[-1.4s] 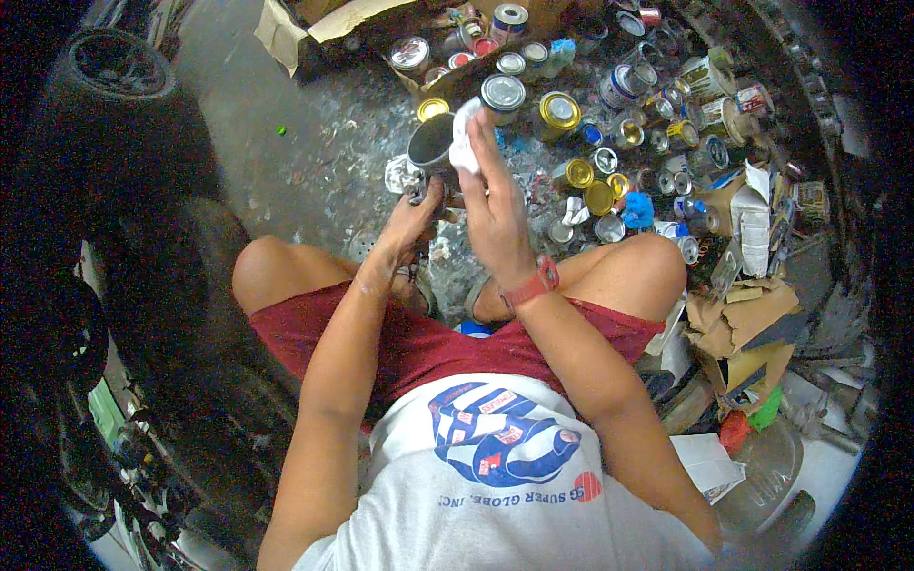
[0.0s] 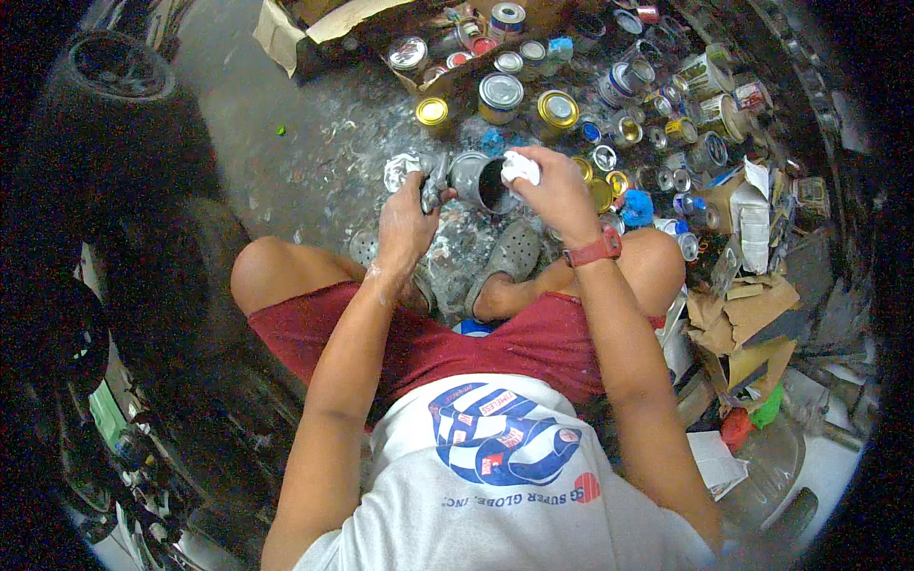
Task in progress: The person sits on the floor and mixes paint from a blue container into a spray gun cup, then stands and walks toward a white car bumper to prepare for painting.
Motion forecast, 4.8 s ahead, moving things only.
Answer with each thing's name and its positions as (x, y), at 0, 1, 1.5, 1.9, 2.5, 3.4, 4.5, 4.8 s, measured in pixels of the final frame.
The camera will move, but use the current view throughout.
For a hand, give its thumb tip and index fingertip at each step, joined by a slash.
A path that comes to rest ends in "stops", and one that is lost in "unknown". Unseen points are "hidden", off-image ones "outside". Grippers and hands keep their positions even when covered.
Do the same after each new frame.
metal spray gun with cup: (466, 181) (453, 177) (435, 163) (404, 162) (391, 166) (378, 158) stops
white wiping rag: (520, 168) (489, 176) (490, 195) (731, 218) (691, 244) stops
flat metal stirring stick: hidden hidden hidden (492, 171) (492, 171) (472, 172) (474, 184) (471, 173)
left hand: (450, 191)/(425, 182) (433, 194)/(414, 165) (419, 184)/(398, 173) (400, 178)/(400, 188) (377, 177)/(397, 211) (365, 170)/(385, 206) (372, 177)/(376, 214) (373, 168)/(363, 208)
right hand: (514, 180)/(515, 153) (485, 169)/(456, 170) (497, 207)/(494, 186) (726, 219)/(739, 210) (707, 201)/(735, 195) (472, 173)/(476, 174) stops

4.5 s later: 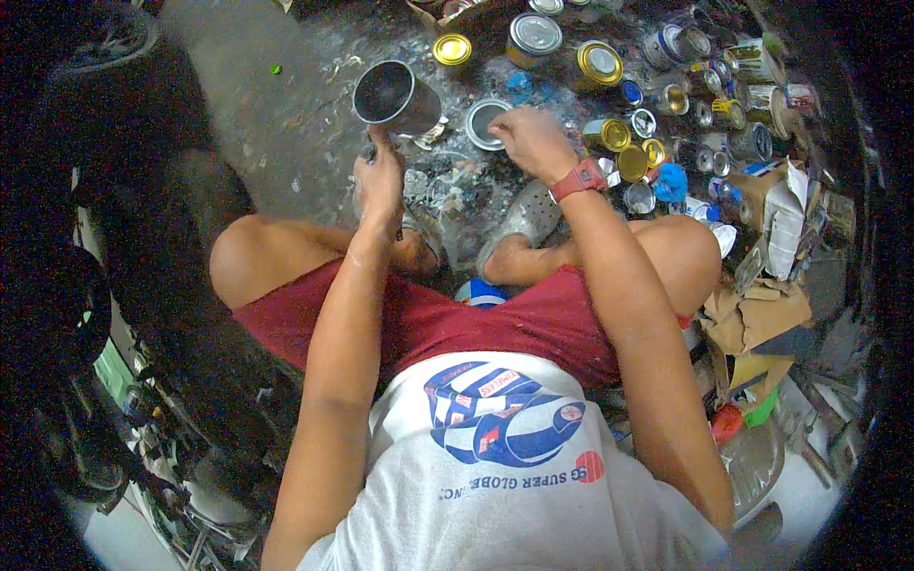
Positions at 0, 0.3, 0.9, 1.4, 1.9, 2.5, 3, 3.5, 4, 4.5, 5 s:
metal spray gun with cup: (393, 103) (390, 100) (384, 128) (411, 135) (414, 152) (412, 150) (444, 134) stops
blue mesh strainer cloth: (670, 183) (670, 183) (670, 183) (670, 183) (670, 183) (670, 183) (670, 183) (670, 183) (659, 171) (709, 117) (502, 129)
flat metal stirring stick: (496, 134) (492, 122) hidden hidden hidden hidden hidden (522, 104) stops
left hand: (376, 123)/(380, 161) (377, 114)/(365, 155) (382, 143)/(371, 157) (401, 146)/(387, 153) (405, 162)/(386, 160) (415, 168)/(382, 162) (418, 145)/(400, 133) (431, 215)/(428, 195) (419, 220)/(416, 200) (506, 183)/(502, 148) (482, 131)/(464, 108)
right hand: (496, 129)/(500, 129) (495, 121)/(499, 122) (495, 122)/(497, 124) (494, 124)/(493, 122) (494, 122)/(496, 121) (490, 124)/(494, 127) (485, 120)/(487, 121) (767, 114)/(768, 103) (662, 184)/(665, 186) (715, 148)/(712, 132) (525, 146)/(539, 105)

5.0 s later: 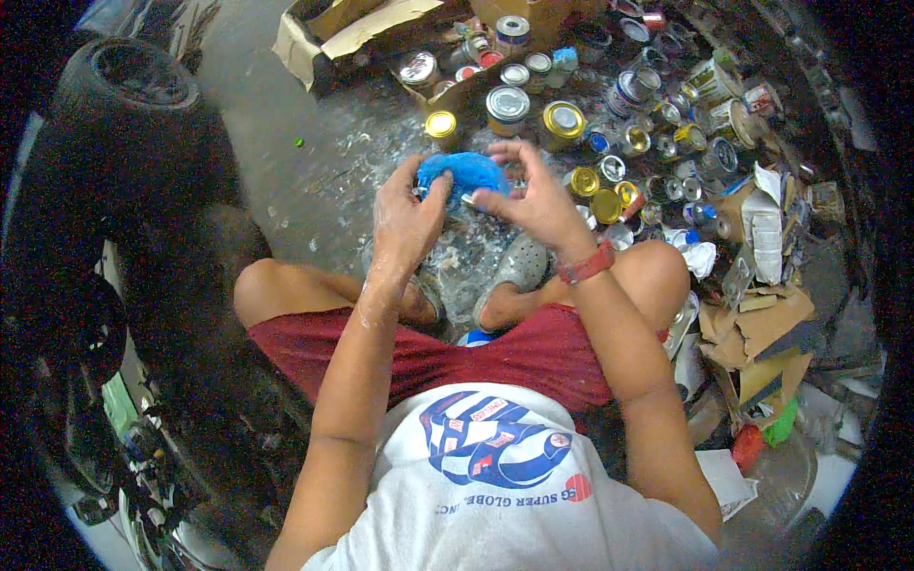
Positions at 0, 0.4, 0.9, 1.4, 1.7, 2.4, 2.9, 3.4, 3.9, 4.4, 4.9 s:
blue mesh strainer cloth: (463, 176) (447, 200) (454, 216) (442, 218) (439, 225) (438, 243) (420, 224) (437, 214) (422, 209) (418, 212) (426, 204)
left hand: (446, 178)/(435, 164) (427, 207)/(423, 204) (426, 231)/(434, 217) (432, 220)/(420, 203) (432, 238)/(422, 197) (427, 260)/(424, 215) (398, 223)/(419, 190) (424, 198)/(441, 188) (402, 198)/(421, 183) (424, 224)/(407, 186) (426, 229)/(414, 186)
right hand: (481, 186)/(492, 155) (469, 188)/(465, 189) (468, 194)/(477, 204) (458, 209)/(467, 207) (457, 222)/(463, 202) (454, 243)/(449, 230) (442, 240)/(437, 222) (443, 226)/(451, 213) (423, 237)/(440, 220) (430, 244)/(437, 220) (496, 156)/(515, 162)

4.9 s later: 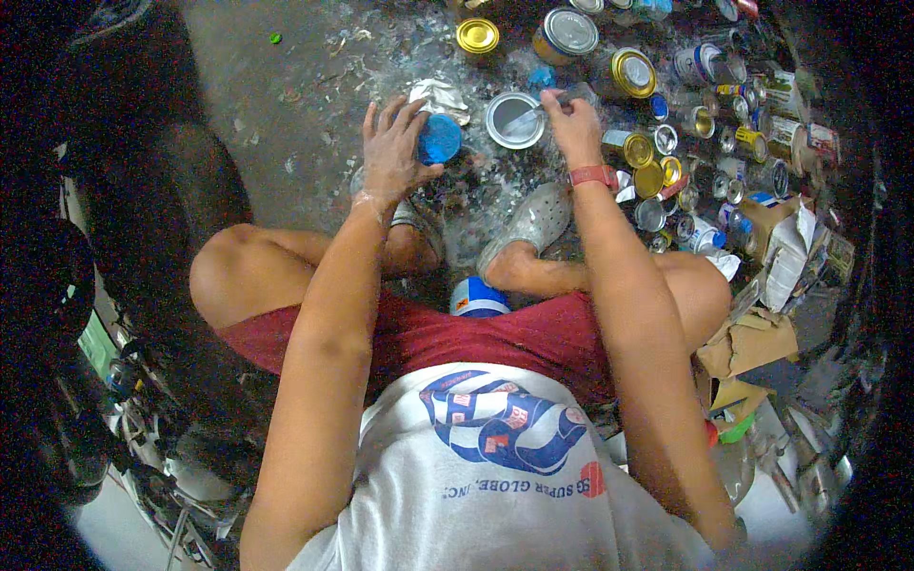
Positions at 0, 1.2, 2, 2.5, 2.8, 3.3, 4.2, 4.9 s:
blue mesh strainer cloth: (440, 138) (445, 126) (449, 126) stops
open can of gray paint: (514, 120) (514, 120) (500, 102) (473, 130) (472, 133) (468, 132) (464, 131) (468, 125)
flat metal stirring stick: (544, 108) (556, 119) (517, 96) hidden hidden hidden (426, 68) (426, 57)
left hand: (436, 170)/(426, 114) (441, 157)/(433, 99) (448, 159)/(439, 100) (454, 158)/(444, 103) (455, 158)/(444, 103) stops
right hand: (541, 96)/(559, 105) (556, 112)/(574, 116) (501, 130)/(514, 55) (499, 154)/(468, 86) (501, 153)/(463, 90) (479, 115)/(467, 98) (470, 108)/(462, 92) (486, 116)/(464, 84)

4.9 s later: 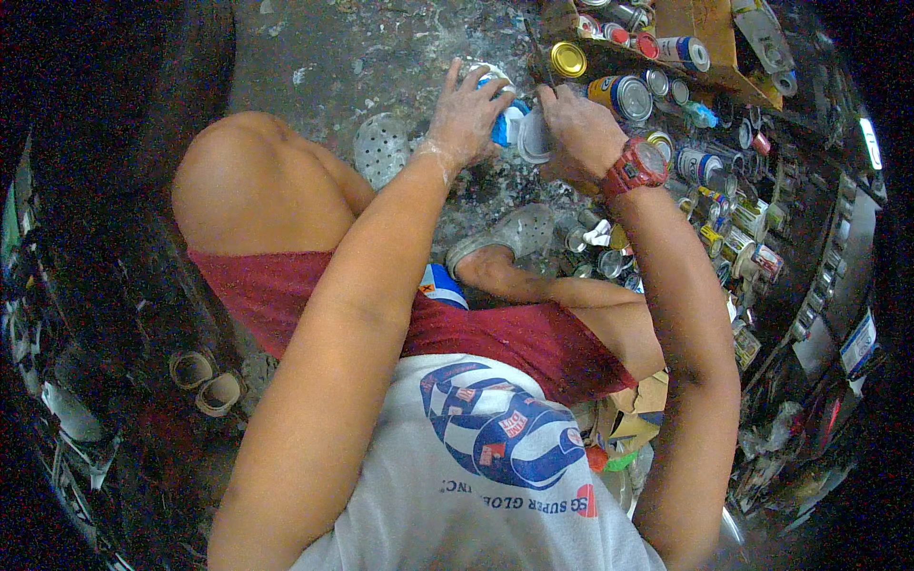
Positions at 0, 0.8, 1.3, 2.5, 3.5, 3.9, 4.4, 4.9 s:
flat metal stirring stick: (541, 60) (547, 66) hidden (548, 72) (543, 57) (545, 58) (540, 58) (564, 116)
right hand: (550, 135)/(549, 99) (553, 148)/(550, 89) (543, 169)/(562, 90) (549, 151)/(550, 101) (561, 160)/(554, 88) (556, 115)/(552, 91) (558, 150)/(551, 93) (559, 161)/(569, 80)

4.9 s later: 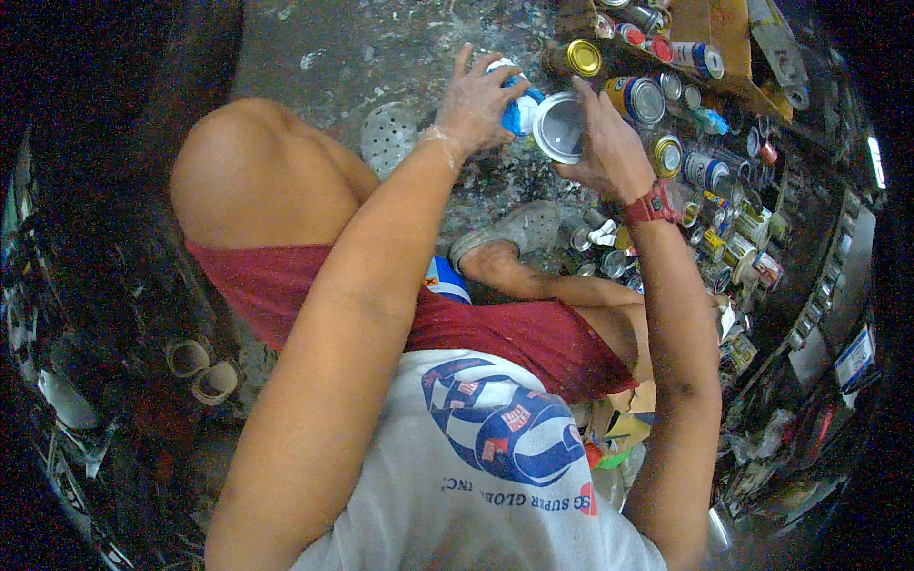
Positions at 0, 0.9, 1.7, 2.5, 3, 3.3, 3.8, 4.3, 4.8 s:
open can of gray paint: (563, 128) (587, 162) (587, 162) (587, 162) (587, 162) (587, 162) (587, 162) (564, 152) (579, 140)
flat metal stirring stick: (576, 114) (590, 156) (598, 147) (595, 143) (605, 148) (607, 152) (654, 186) (585, 168) (598, 146)
right hand: (568, 160)/(583, 79) (596, 154)/(601, 143) (610, 151)/(610, 133) (605, 149)/(607, 131) (610, 159)/(615, 136) (609, 163)/(616, 139) (654, 192)/(663, 173) (537, 152)/(608, 155) (549, 152)/(618, 126)

